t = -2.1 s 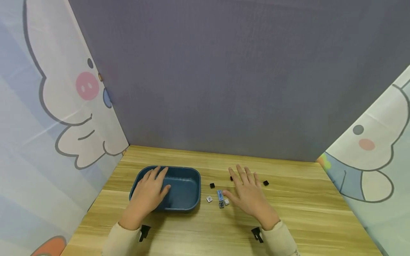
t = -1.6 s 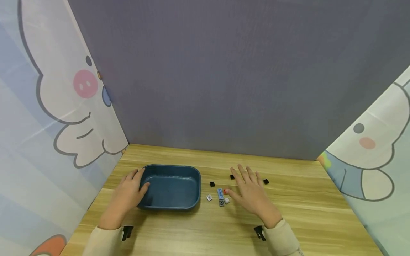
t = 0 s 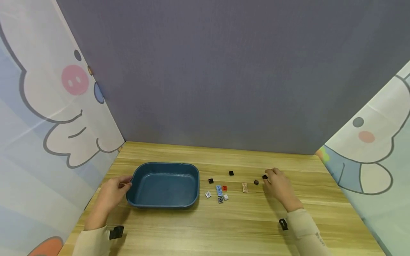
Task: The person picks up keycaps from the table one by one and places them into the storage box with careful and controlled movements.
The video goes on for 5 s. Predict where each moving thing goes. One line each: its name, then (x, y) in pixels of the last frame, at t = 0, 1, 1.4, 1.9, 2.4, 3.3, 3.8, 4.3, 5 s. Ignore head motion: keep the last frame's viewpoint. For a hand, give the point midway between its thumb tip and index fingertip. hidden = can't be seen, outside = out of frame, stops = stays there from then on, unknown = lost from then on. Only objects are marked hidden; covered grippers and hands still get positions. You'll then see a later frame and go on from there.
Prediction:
black square keycap: (265, 177) (265, 177) (264, 176) (254, 174) (242, 173) (208, 171) (189, 177) (180, 184) (184, 197)
right hand: (268, 179) (269, 183) (268, 183) (257, 180) (244, 179) (209, 177) (187, 182) (178, 185) (186, 184)

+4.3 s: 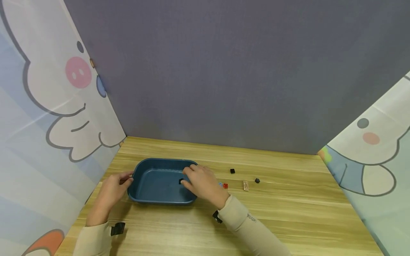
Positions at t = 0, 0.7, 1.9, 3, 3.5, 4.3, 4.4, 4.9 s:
black square keycap: (181, 181) (185, 194) stops
beige rectangular keycap: (246, 186) (246, 186) hidden (246, 185) (245, 185) (233, 180) (230, 179) (213, 174)
right hand: (180, 183) (187, 181) (239, 180) (250, 190) (249, 190) (235, 184) (232, 182) (213, 177)

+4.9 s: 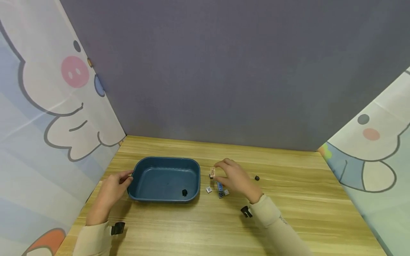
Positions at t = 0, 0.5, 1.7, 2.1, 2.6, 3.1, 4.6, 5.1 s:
beige rectangular keycap: (212, 172) (191, 171) (192, 184) stops
right hand: (213, 175) (190, 174) (182, 176) (192, 175) (208, 175) (225, 183) (228, 188) (227, 184)

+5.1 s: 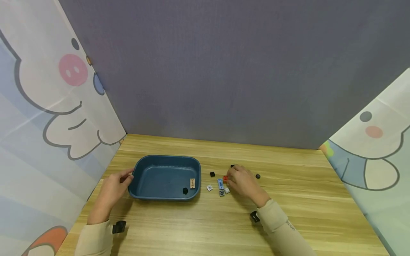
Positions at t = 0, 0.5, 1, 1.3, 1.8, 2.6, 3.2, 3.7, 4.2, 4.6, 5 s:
red square keycap: (226, 178) (218, 173) (202, 172) (194, 177) (192, 191) (184, 196) stops
right hand: (227, 183) (219, 178) (202, 176) (194, 182) (192, 186) (209, 177) (227, 171) (234, 170) stops

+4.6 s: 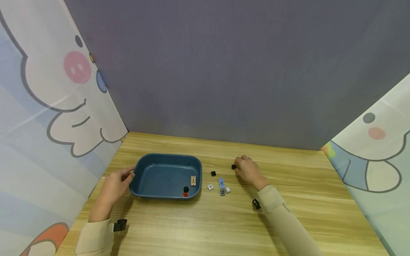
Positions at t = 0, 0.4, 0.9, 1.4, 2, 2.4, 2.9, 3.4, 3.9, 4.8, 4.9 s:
black square keycap: (234, 166) (233, 166) (229, 165) (217, 162) (201, 162) (197, 162) (160, 193) stops
right hand: (236, 170) (235, 170) (232, 168) (219, 164) (201, 164) (197, 165) (200, 165) (208, 167) (213, 173) (214, 176) (214, 176)

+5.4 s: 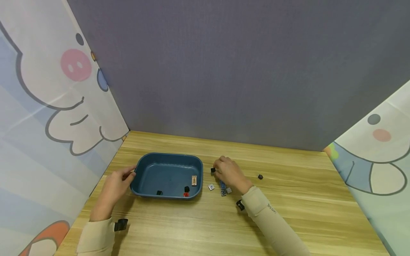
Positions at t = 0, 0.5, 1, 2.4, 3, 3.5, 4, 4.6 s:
black square keycap: (213, 170) (207, 165) (200, 163) (173, 179) stops
blue rectangular keycap: (222, 184) (222, 184) (222, 184) (222, 184) (222, 184) (223, 183) (223, 183) (220, 176)
right hand: (214, 173) (208, 168) (199, 166) (216, 174) (222, 183) (223, 186) (223, 187) (220, 179)

